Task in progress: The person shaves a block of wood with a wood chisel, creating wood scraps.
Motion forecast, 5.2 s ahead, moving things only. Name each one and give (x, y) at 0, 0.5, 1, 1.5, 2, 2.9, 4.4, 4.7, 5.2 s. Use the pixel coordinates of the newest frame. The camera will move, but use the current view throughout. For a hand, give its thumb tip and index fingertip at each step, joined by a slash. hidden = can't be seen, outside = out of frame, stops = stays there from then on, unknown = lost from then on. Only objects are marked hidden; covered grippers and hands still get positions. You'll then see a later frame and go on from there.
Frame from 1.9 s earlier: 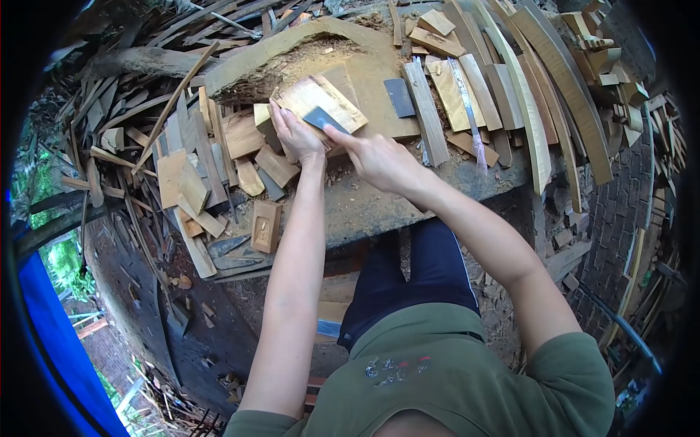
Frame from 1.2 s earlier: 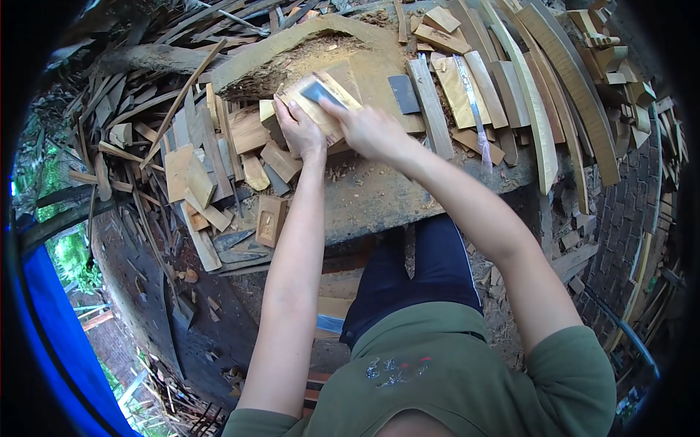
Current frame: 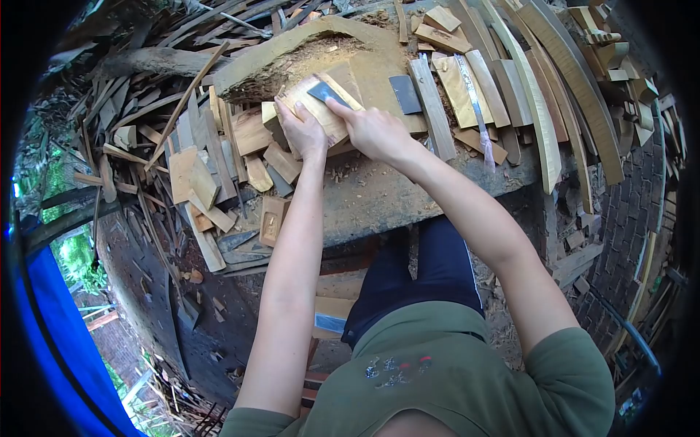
wide wood chisel with dark handle: (363, 128) (372, 122) (384, 122) (379, 122) (371, 125) (363, 130) (385, 151) (405, 170) (393, 158)
left hand: (298, 102)/(276, 98) (302, 104)/(275, 102) (302, 103)/(275, 99) (302, 103)/(280, 98) (284, 104)/(278, 97) stops
right hand: (356, 126)/(335, 102) (360, 111)/(346, 92) (365, 106)/(346, 91) (359, 103)/(341, 89) (356, 117)/(337, 99) (345, 122)/(326, 103) (373, 147)/(355, 123) (389, 161)/(370, 135) (383, 154)/(361, 127)

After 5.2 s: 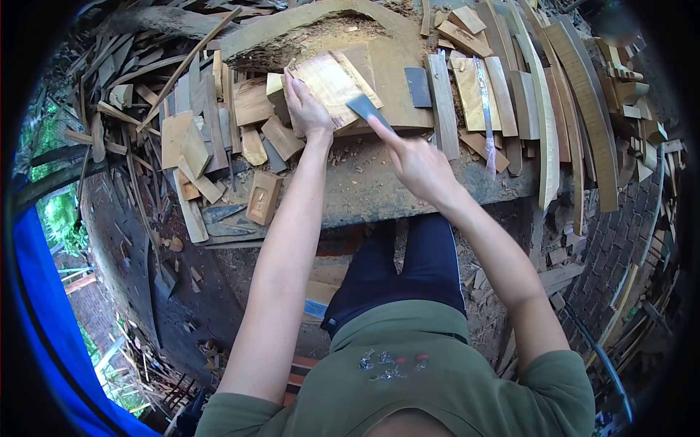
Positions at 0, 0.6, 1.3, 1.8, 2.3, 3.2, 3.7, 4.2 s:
wide wood chisel with dark handle: (400, 151) (380, 127) (391, 147) (367, 111) (359, 99) (358, 108) (354, 105) (367, 100)
left hand: (293, 79)/(288, 69) (293, 79)/(288, 69) (293, 78)/(287, 68) (293, 79)/(288, 69) (294, 78)/(287, 70) (293, 78)/(288, 70) (293, 79)/(288, 70) (314, 78)/(288, 70)
right hand: (390, 145)/(372, 114) (370, 125)/(349, 97) (376, 140)/(358, 109) (354, 111)/(336, 85) (349, 96)/(331, 73) (351, 108)/(333, 79) (346, 99)/(325, 73) (356, 89)/(339, 70)

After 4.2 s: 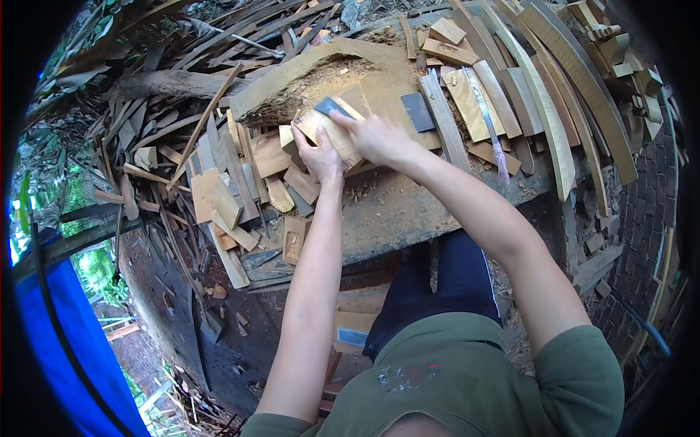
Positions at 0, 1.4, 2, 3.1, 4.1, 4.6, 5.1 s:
wide wood chisel with dark handle: (370, 137) (477, 119) (486, 105) stops
long metal file with pinkish handle: (490, 123) (490, 123) (491, 132) (330, 145) (340, 161) (342, 142) (345, 168)
left hand: (319, 126)/(295, 122) (305, 124)/(295, 121) (301, 118)/(300, 115) (307, 142)/(298, 133) stops
right hand: (356, 130)/(337, 115) (466, 110)/(462, 92) (490, 152)/(494, 140) (368, 167)/(348, 150) (380, 176)/(359, 160) (370, 159)/(355, 139) (367, 171)/(353, 154)

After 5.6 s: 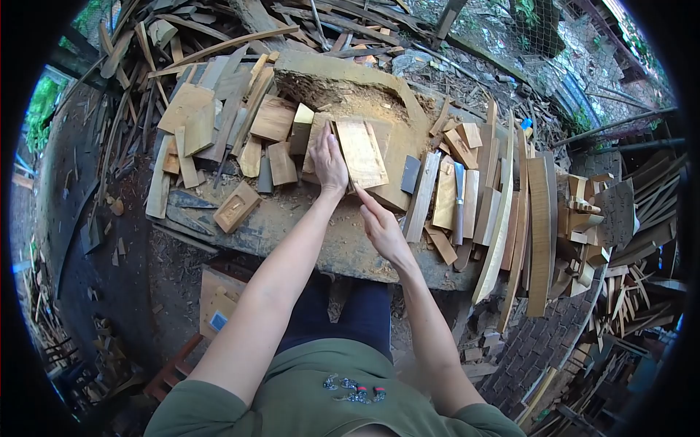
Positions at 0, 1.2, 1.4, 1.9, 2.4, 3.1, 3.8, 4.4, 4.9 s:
long metal file with pinkish handle: (353, 184) (350, 172) (345, 148) (355, 183) (360, 176) (358, 176) (359, 171) (359, 175) (363, 176)
right hand: (361, 205)/(357, 187) (359, 187)/(352, 169) (357, 177)/(351, 162) (364, 212)/(360, 190) (365, 206)/(363, 184) (363, 210)/(362, 185) (362, 200)/(362, 176) (365, 210)/(363, 184) (370, 211)/(368, 186)

